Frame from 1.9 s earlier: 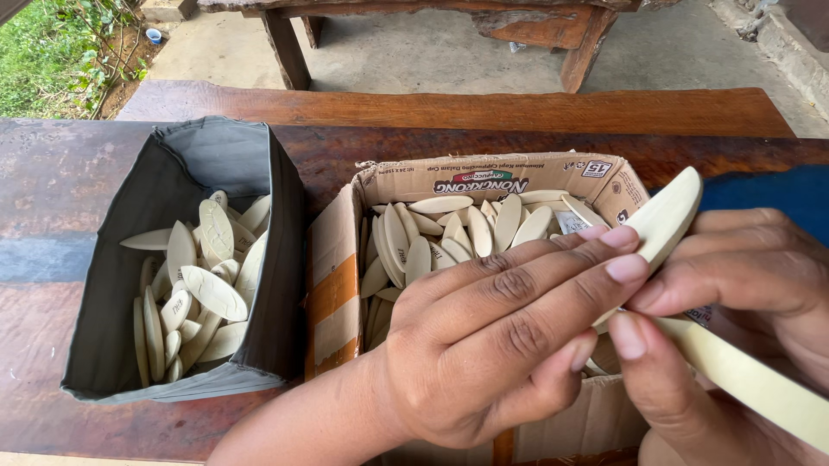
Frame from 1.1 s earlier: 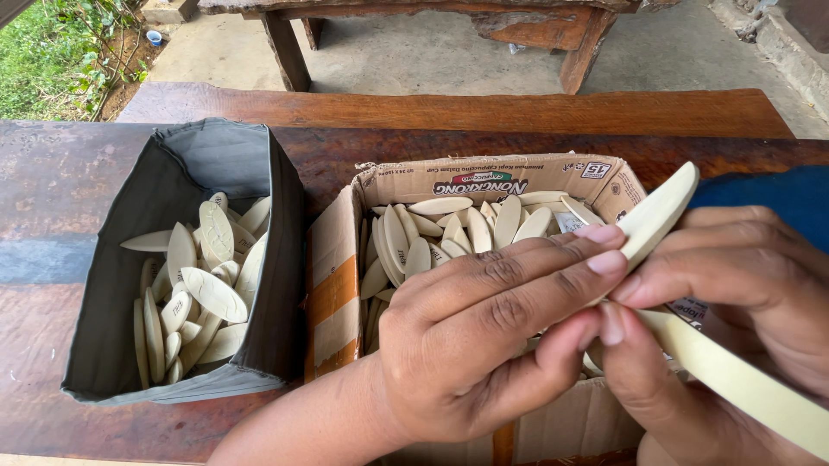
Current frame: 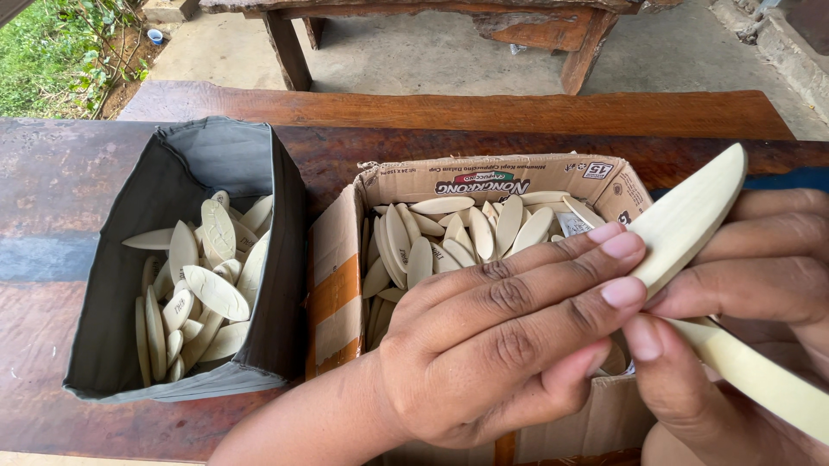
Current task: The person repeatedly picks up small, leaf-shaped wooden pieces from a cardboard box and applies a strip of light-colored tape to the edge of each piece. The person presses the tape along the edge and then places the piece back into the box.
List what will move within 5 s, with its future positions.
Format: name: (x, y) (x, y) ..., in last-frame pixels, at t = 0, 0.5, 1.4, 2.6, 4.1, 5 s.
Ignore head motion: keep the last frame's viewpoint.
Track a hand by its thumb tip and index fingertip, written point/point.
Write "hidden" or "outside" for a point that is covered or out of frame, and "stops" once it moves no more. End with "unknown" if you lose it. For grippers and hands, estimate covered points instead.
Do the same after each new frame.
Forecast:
leaf-shaped wooden piece: (663, 241) (658, 236) (644, 231) (634, 246) (646, 244) (571, 287)
roll of cream masking tape: (758, 378) (751, 365) (754, 346) (745, 343) (771, 323) (734, 342)
left hand: (597, 349)/(626, 289) (590, 334)/(616, 280) (586, 322)/(586, 280) (612, 328)/(585, 281) (604, 322)/(597, 281) (611, 320)/(554, 284)
right hand: (643, 315)/(660, 291) (638, 308)/(660, 290) (637, 302)/(644, 281) (635, 286)/(672, 212) (676, 275)/(680, 257) (610, 276)/(641, 216)

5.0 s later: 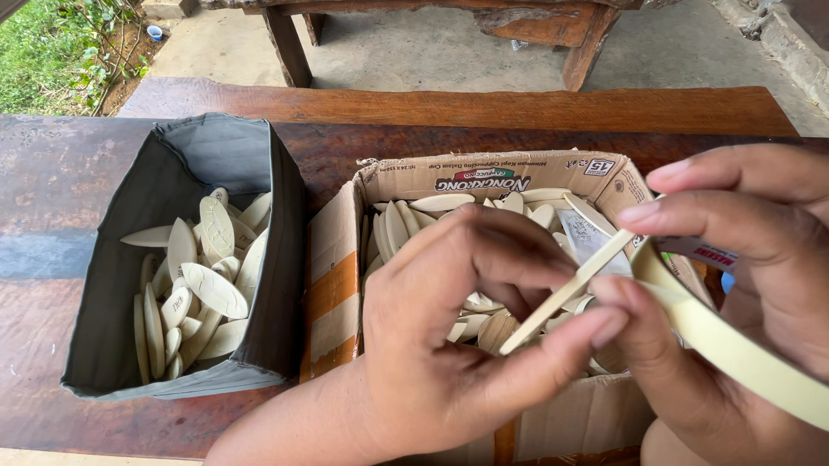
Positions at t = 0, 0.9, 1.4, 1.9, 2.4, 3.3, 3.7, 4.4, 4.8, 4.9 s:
leaf-shaped wooden piece: (573, 287) (629, 276) (638, 286) (590, 295) (620, 284) (622, 302) (617, 302) (580, 284) stops
roll of cream masking tape: (738, 343) (770, 340) (772, 343) (755, 363) (757, 343) (766, 379) (765, 379) (756, 350) (749, 361) (748, 364)
left hand: (613, 321)/(556, 284) (601, 324)/(593, 292) (612, 341)/(614, 303) (602, 324)/(589, 285) (599, 314)/(600, 274) (588, 345)/(601, 291) (570, 354)/(599, 293) (567, 307)/(585, 261) (569, 303)/(575, 265) (568, 303)/(571, 265)
right hand: (612, 276)/(645, 215) (665, 304)/(687, 273) (669, 311)/(702, 287) (632, 297)/(667, 258) (645, 370)/(720, 243) (649, 329)/(672, 302) (647, 317)/(676, 299) (628, 268)/(651, 264) (606, 272)/(636, 268) (610, 273)/(633, 269)

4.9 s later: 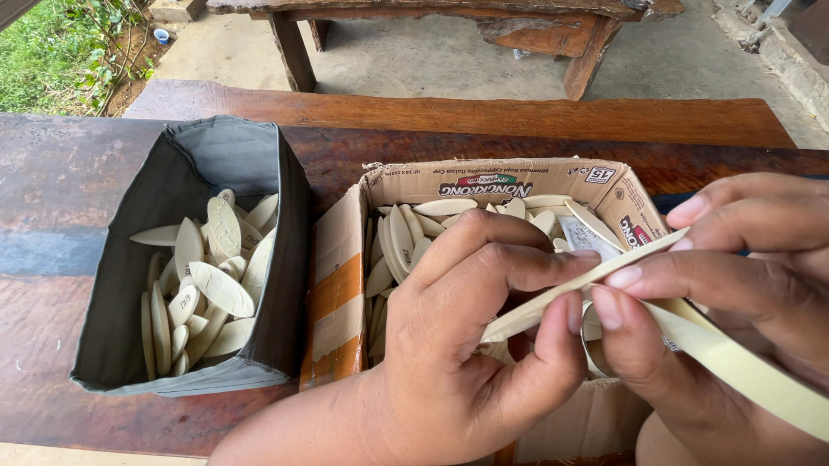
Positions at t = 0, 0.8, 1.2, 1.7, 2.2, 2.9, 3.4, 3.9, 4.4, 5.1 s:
leaf-shaped wooden piece: (583, 282) (584, 274) (575, 293) (580, 295) (579, 289) (586, 277) (543, 253) (596, 267) (611, 278) (579, 289)
roll of cream masking tape: (745, 362) (736, 360) (753, 359) (755, 363) (750, 362) (748, 344) (742, 334) (768, 348) (772, 350) (763, 356)
left hand: (573, 299)/(576, 265) (574, 300)/(572, 264) (575, 308)/(562, 288) (581, 315)/(559, 290) (579, 313)/(558, 284) (579, 302)/(588, 261) (560, 261)/(563, 241) (576, 288)/(581, 273) (587, 304)/(589, 286) (601, 303)/(582, 277)
right hand: (612, 275)/(634, 271) (607, 267)/(634, 264) (628, 280)/(663, 268) (627, 286)/(666, 276) (618, 290)/(639, 276) (629, 264)/(682, 235) (586, 243)/(615, 222) (636, 277)/(670, 265) (644, 283)/(683, 273) (632, 278)/(669, 250)

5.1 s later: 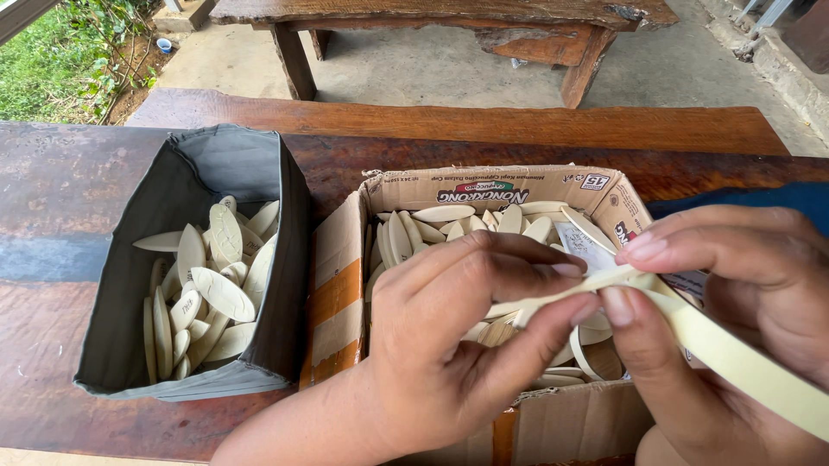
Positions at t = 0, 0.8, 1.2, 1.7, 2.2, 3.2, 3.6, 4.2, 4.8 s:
leaf-shaped wooden piece: (567, 293) (551, 257) (563, 273) (569, 276) (538, 281) (531, 304) (529, 310) (521, 307) (520, 304)
roll of cream masking tape: (744, 357) (739, 332) (737, 335) (740, 338) (734, 355) stops
left hand: (587, 306)/(568, 281) (546, 262)/(539, 260) (553, 284)/(550, 277) (558, 290)/(557, 281) (561, 290)/(550, 276) (552, 298)/(544, 295) (559, 308)/(542, 302) (559, 311)/(551, 291) (554, 298)/(543, 288)
right hand: (619, 282)/(654, 256) (597, 270)/(615, 246) (603, 271)/(617, 270) (605, 271)/(626, 273) (600, 276)/(646, 256) (610, 294)/(619, 291) (605, 292)/(632, 291) (609, 295)/(630, 294) (610, 298)/(634, 295)

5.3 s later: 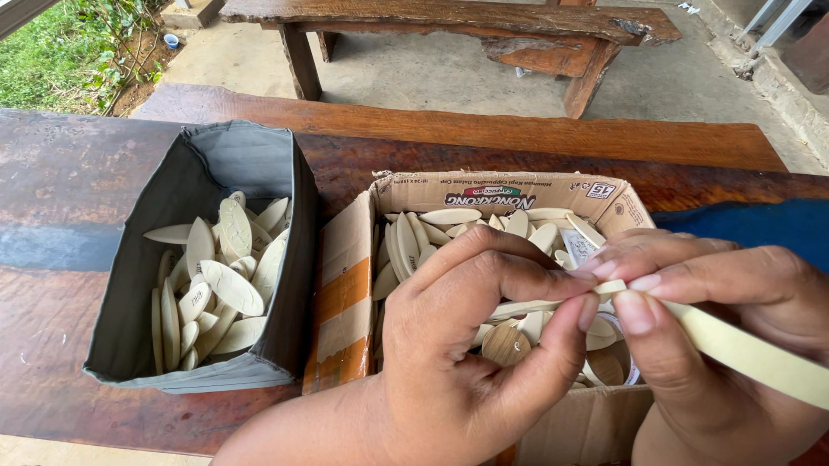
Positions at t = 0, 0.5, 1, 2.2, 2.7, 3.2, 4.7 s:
leaf-shaped wooden piece: (544, 303) (525, 294) (518, 292) (504, 308) (505, 301) (503, 287) (502, 301)
roll of cream masking tape: (749, 352) (733, 333) (730, 329) (723, 361) (713, 354) (716, 337) (742, 377)
left hand: (584, 301)/(571, 286) (583, 291)/(570, 283) (580, 291)/(576, 276) (566, 302)/(558, 305) (565, 295)/(553, 298) (562, 274)/(558, 275) (573, 297)/(574, 286)
right hand: (628, 289)/(661, 290) (603, 285)/(626, 280) (599, 292)/(617, 268) (582, 296)/(587, 292) (587, 290)/(590, 284) (582, 271)/(593, 269) (625, 305)/(710, 300)

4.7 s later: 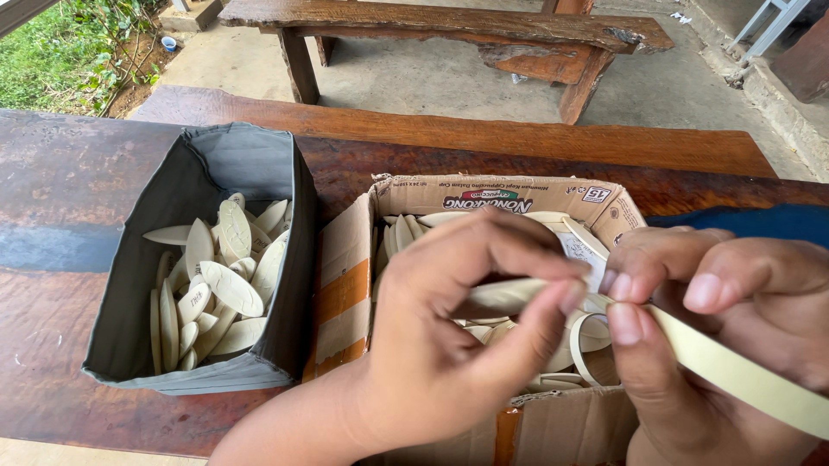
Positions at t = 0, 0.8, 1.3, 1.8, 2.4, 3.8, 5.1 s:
leaf-shaped wooden piece: (508, 296) (528, 315) (540, 337) (533, 322) hidden hidden hidden
roll of cream masking tape: (738, 370) (758, 368) (755, 374) (746, 372) (732, 366) (732, 357) (744, 353)
left hand: (577, 291)/(577, 282) (600, 329)/(599, 320) (604, 350)/(606, 331) (592, 330)/(593, 314) (570, 313)/(569, 338) (571, 302)/(564, 332) (571, 316)/(584, 304)
right hand: (625, 302)/(708, 296) (654, 330)/(747, 306) (651, 348)/(748, 342) (657, 335)/(747, 322) (625, 331)/(699, 292) (609, 321)/(678, 293) (630, 314)/(668, 274)

